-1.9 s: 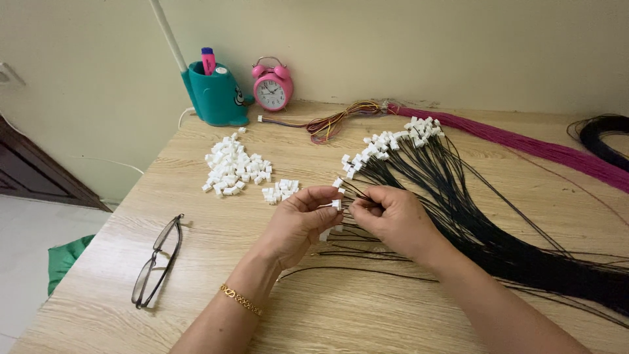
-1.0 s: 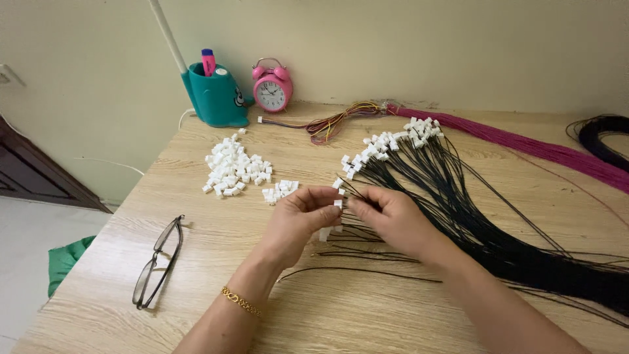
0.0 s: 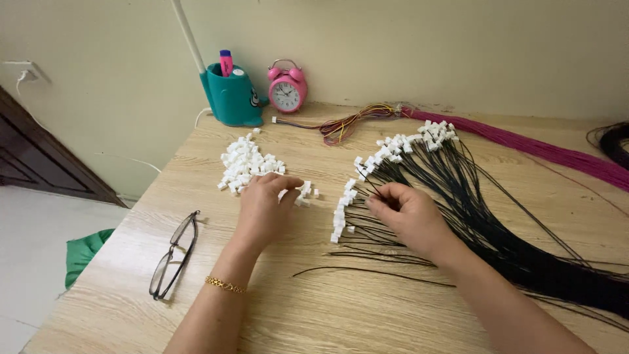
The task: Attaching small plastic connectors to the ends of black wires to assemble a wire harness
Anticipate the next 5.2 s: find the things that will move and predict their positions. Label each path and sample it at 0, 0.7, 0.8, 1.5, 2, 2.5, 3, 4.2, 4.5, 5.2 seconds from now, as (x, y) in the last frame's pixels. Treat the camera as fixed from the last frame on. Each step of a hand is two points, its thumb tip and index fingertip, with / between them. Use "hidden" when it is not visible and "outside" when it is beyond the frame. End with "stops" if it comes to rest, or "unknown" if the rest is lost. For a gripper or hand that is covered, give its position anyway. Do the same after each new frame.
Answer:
small bunch of black wires: (377, 195) (375, 198) (376, 195) (379, 198) (377, 202) (374, 202) (366, 200) (369, 192) (366, 196) (373, 194)
left hand: (297, 192)/(302, 184) (321, 202)/(321, 195) (329, 202)/(332, 191) (344, 206)/(352, 192) (345, 207)/(351, 193) (351, 208)/(359, 197) (347, 211)/(352, 194) (304, 207)/(307, 197) (305, 203)/(306, 201) (342, 201)/(344, 190)

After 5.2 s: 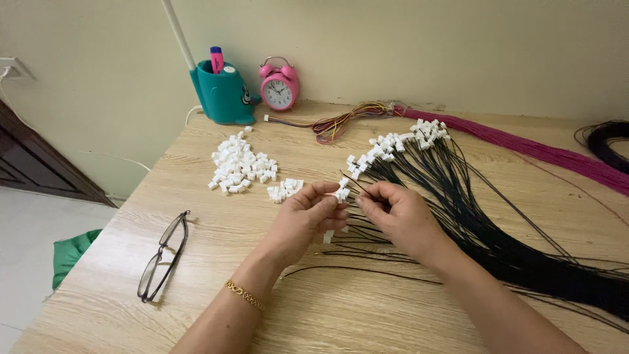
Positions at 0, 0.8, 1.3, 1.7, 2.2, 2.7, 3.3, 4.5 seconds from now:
small bunch of black wires: (366, 193) (363, 196) (361, 199) (355, 201) (364, 181) (358, 189) (353, 194) (352, 199)
left hand: (335, 201)/(337, 190) (336, 204)/(342, 194) (340, 205)/(344, 197) (343, 206)/(346, 199) (286, 183)/(293, 172) (298, 208)/(300, 200) (328, 195)/(333, 188) (333, 205)/(335, 191)
right hand: (359, 203)/(358, 201) (358, 206)/(359, 203) (356, 207)/(360, 206) (352, 209)/(354, 207) (366, 188)/(360, 181) (367, 193)/(358, 189) (358, 194)/(354, 193) (356, 202)/(354, 200)

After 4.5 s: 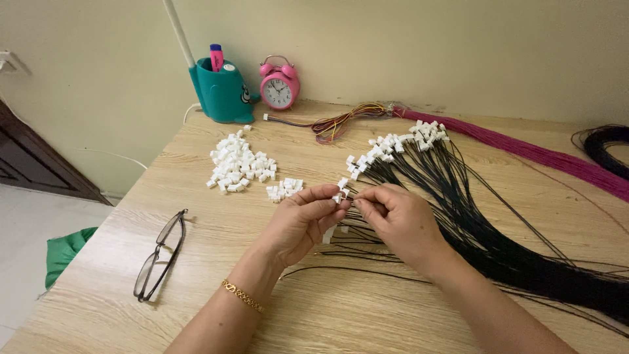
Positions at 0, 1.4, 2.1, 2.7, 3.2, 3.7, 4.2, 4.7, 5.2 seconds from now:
small bunch of black wires: (368, 255) (368, 255) (368, 255) (368, 255) (368, 255) (347, 271) (356, 221) (360, 209) (353, 214)
left hand: (335, 204)/(336, 191) (337, 204)/(338, 196) (337, 203)/(338, 194) (306, 226)/(311, 220) (322, 235)/(324, 230) (316, 216)/(320, 208) (299, 169)/(325, 178) (325, 224)/(328, 217) (345, 221)/(343, 215)
right hand: (358, 202)/(356, 199) (356, 208)/(357, 210) (353, 212)/(351, 208) (357, 248)/(352, 246) (346, 270)/(359, 248) (354, 278)/(366, 268) (363, 227)/(359, 229) (374, 208)/(364, 215) (362, 219)/(351, 226)

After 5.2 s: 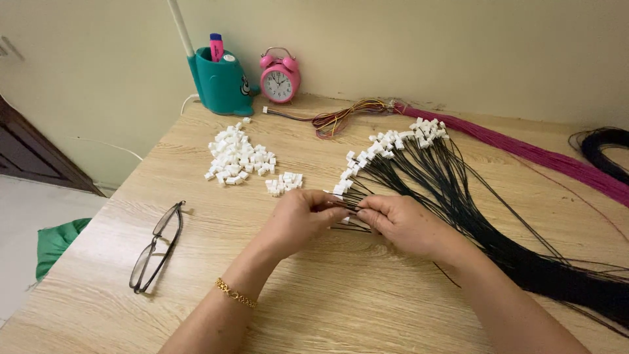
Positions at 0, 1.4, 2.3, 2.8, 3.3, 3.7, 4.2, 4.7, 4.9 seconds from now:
small bunch of black wires: (355, 208) (368, 199) (372, 198) (363, 204) (365, 199) (371, 200) (371, 198) (375, 199) (376, 207)
left hand: (346, 215)/(344, 209) (342, 187)/(335, 172) (367, 204)/(356, 176) (299, 191)/(301, 173) (304, 185)/(304, 175) (306, 187)/(308, 181) (352, 209)/(356, 193) (347, 205)/(352, 192) (350, 209)/(350, 192)
right hand: (363, 214)/(351, 220) (375, 202)/(361, 201) (378, 209)/(370, 208) (369, 213)/(360, 211) (367, 206)/(360, 206) (367, 206)/(361, 199) (364, 203)/(359, 202) (369, 209)/(365, 211) (364, 212)/(364, 216)

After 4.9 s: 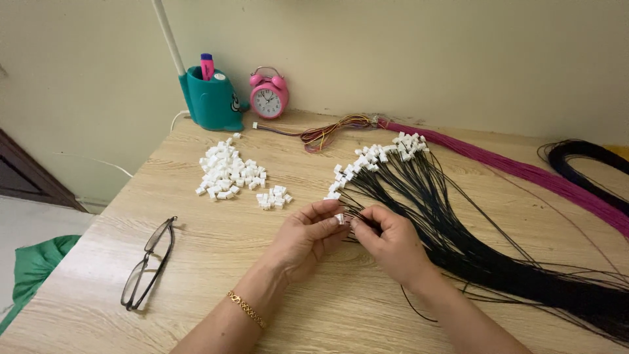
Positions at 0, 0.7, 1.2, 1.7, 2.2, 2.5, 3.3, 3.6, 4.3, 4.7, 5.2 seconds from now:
small white plastic connector: (341, 218) (338, 218) (338, 218) (340, 220) (343, 220) (335, 219) hidden hidden (288, 255) (288, 255) hidden
small bunch of black wires: (362, 218) (360, 219) (360, 218) (362, 221) (360, 223) (357, 208) (355, 206) (358, 209) (360, 207) (366, 206) (371, 208)
left hand: (338, 221)/(338, 205) (338, 221)/(336, 203) (337, 221)/(336, 203) (343, 222)/(339, 205) (348, 222)/(343, 209) (339, 226)/(340, 210) (341, 212)/(346, 213) (339, 218)/(339, 206) (291, 205)/(293, 201) (312, 199)/(310, 192) (342, 217)/(341, 201)
right hand: (351, 223)/(352, 227) (353, 226)/(357, 226) (356, 224)/(357, 226) (357, 228)/(358, 231) (352, 224)/(355, 231) (358, 213)/(357, 214) (359, 208)/(350, 208) (357, 218)/(354, 217) stops

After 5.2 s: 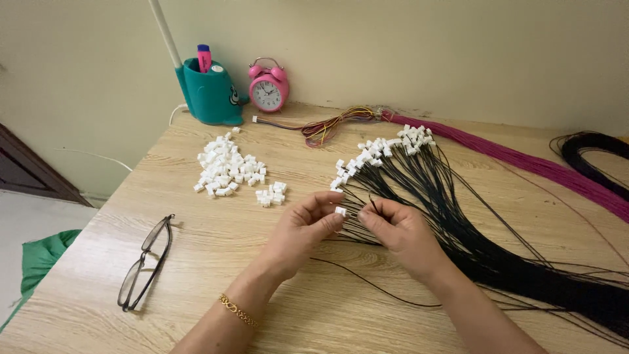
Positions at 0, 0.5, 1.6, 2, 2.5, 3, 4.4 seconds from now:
small bunch of black wires: (374, 206) (370, 207) (367, 212) (369, 215) (367, 214) (364, 214) (361, 222)
left hand: (344, 216)/(343, 198) (345, 222)/(343, 207) (339, 215)/(341, 209) (342, 218)/(341, 210) (348, 220)/(349, 210) (338, 215)/(342, 205) (345, 222)/(349, 210)
right hand: (360, 214)/(357, 216) (361, 216)/(360, 222) (361, 220)/(362, 228) (360, 222)/(363, 231) (357, 222)/(360, 236) (354, 223)/(355, 224) (355, 225)/(352, 225)

